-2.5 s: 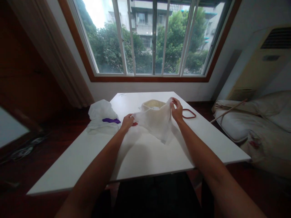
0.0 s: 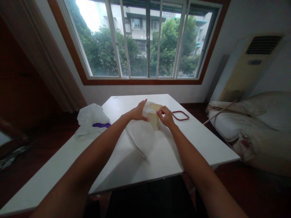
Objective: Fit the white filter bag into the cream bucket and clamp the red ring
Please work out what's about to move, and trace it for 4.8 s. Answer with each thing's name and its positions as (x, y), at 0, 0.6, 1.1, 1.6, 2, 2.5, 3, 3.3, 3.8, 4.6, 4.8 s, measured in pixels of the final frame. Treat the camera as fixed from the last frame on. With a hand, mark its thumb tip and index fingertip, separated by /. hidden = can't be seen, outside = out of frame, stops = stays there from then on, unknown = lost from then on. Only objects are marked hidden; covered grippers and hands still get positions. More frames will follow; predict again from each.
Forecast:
white filter bag: (143, 130) (135, 111) (139, 116) (142, 116) (147, 123) (151, 124) (151, 123) (151, 124) (152, 115) (149, 120) (149, 121)
cream bucket: (154, 117) (154, 117) (154, 117) (152, 117) (145, 112) (145, 112) (139, 116) (136, 115) (132, 115) (138, 119) (138, 119)
left hand: (148, 121)/(148, 101) (121, 120)/(124, 114) (148, 118)/(149, 99) (142, 119)/(141, 118) (151, 126)/(148, 121) (145, 119)/(141, 121) (141, 124)/(130, 108) (142, 125)/(128, 107) (138, 125)/(123, 108) (140, 129)/(133, 111) (140, 128)/(133, 111)
right hand: (158, 111)/(159, 114) (160, 110)/(162, 114) (161, 110)/(161, 113) (158, 111)/(162, 105) (150, 112)/(153, 116) (152, 118)/(154, 113) (156, 120)/(151, 116) (155, 123)/(152, 121) (165, 121)/(164, 116) (145, 130)/(150, 110) (145, 130)/(149, 112)

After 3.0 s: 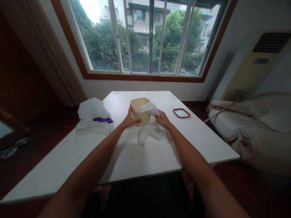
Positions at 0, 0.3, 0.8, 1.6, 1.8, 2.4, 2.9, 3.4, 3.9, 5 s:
white filter bag: (151, 119) (151, 120) (153, 111) (150, 116) (150, 117) (151, 115) (160, 113) (155, 115) (154, 117) (151, 114)
cream bucket: (140, 112) (137, 110) (133, 110) (139, 115) (139, 115) (136, 113) (130, 108) (126, 109) stops
left hand: (142, 120)/(131, 103) (142, 121)/(129, 103) (138, 121)/(124, 103) (140, 125)/(133, 107) (140, 124)/(134, 107) (139, 121)/(133, 106) (136, 118)/(120, 103) (133, 115)/(113, 106) (128, 116)/(123, 116) (135, 120)/(134, 115)
right hand: (157, 117)/(152, 112) (156, 120)/(153, 117) (166, 118)/(165, 113) (145, 126)/(151, 106) (146, 126)/(150, 108) (152, 118)/(154, 120) (172, 105)/(172, 108) (158, 112)/(157, 111) (157, 114)/(159, 116) (164, 119)/(163, 117)

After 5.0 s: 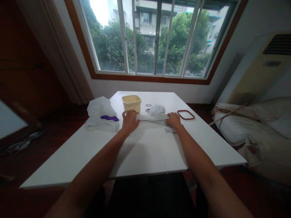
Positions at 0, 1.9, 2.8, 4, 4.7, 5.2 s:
white filter bag: (156, 114) (149, 124) (150, 125) (151, 124) (153, 123) (155, 121)
left hand: (140, 120)/(140, 115) (149, 116)/(153, 117) (145, 122)/(148, 121) (149, 126)/(148, 126) (150, 125)/(152, 119) (151, 122)/(154, 118)
right hand: (168, 120)/(167, 117) (148, 130)/(150, 130) (154, 124)/(151, 122) (153, 116)/(153, 121) (153, 114)/(154, 121) (155, 114)/(155, 119)

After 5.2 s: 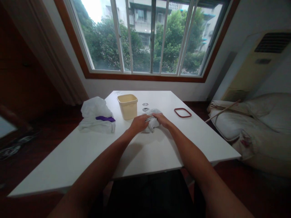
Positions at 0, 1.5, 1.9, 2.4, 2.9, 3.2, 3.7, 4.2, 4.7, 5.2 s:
white filter bag: (152, 121) (147, 120) (148, 119) (147, 118) (149, 118) (151, 117) (151, 117) (148, 119) (151, 117) (151, 116)
left hand: (148, 121)/(151, 117) (146, 115)/(149, 117) (147, 114)/(146, 115) (147, 115)/(148, 118) (146, 114)/(146, 117) (145, 115)/(145, 118) (144, 116)/(143, 119) (147, 117)/(147, 116) (141, 116)/(139, 117) (140, 117)/(140, 121)
right hand: (152, 113)/(152, 118) (151, 119)/(146, 115) (152, 112)/(152, 114) (147, 121)/(150, 118) (153, 113)/(155, 117) (159, 109)/(158, 109) (164, 108)/(166, 112) (153, 117)/(151, 115) (166, 112)/(166, 113) (165, 111)/(165, 112)

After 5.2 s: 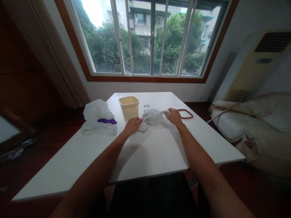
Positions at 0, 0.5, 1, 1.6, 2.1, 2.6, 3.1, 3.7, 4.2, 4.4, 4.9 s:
white filter bag: (153, 117) (150, 118) (150, 122) (156, 116) (161, 113) (148, 116) (150, 114) (170, 102) (176, 106) stops
cream bucket: (129, 108) (129, 108) (129, 108) (129, 108) (129, 108) (129, 108) (129, 108) (130, 107) (130, 107) (131, 108) (142, 113)
left hand: (142, 119)/(141, 123) (149, 118)/(150, 123) (150, 124)/(152, 126) (153, 130)/(155, 130) (148, 126)/(147, 127) (145, 120)/(146, 120) (146, 119)/(149, 118) (133, 113)/(128, 103) (131, 114)/(125, 104) (131, 112)/(126, 105) (139, 113)/(136, 108)
right hand: (166, 112)/(166, 114) (149, 126)/(147, 124) (151, 114)/(152, 128) (159, 119)/(159, 120) (165, 118)/(166, 112) (152, 123)/(151, 113) (155, 123)/(151, 119) (173, 106)/(171, 105) (177, 109)/(178, 102) (166, 113)/(166, 105) (151, 119)/(154, 110)

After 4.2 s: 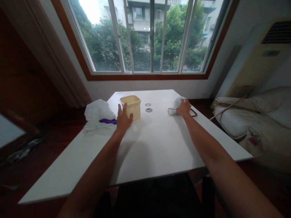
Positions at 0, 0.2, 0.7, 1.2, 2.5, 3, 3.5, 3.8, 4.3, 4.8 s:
cream bucket: (131, 107) (132, 108) (144, 113) (153, 112) (156, 107) (156, 107) (156, 107) (156, 107) (154, 109) (148, 115)
purple cloth: (108, 121) (108, 121) (108, 121) (108, 121) (115, 118) (151, 124) (155, 125) (157, 122) (160, 117) (158, 126)
left hand: (133, 114)/(126, 103) (133, 112)/(128, 105) (141, 113)/(138, 107) (148, 119)/(145, 116) (126, 118)/(122, 118) (150, 121)/(150, 118) (150, 120)/(151, 121) (151, 120)/(152, 122) (150, 121)/(140, 110) (149, 128)/(136, 106)
right hand: (179, 107)/(181, 100) (168, 112)/(168, 103) (153, 119)/(156, 109) (157, 117)/(160, 110) (161, 113)/(165, 114) (152, 124)/(152, 116) (155, 119)/(156, 121) (159, 114)/(158, 114) (163, 111)/(162, 112) (158, 120)/(158, 120)

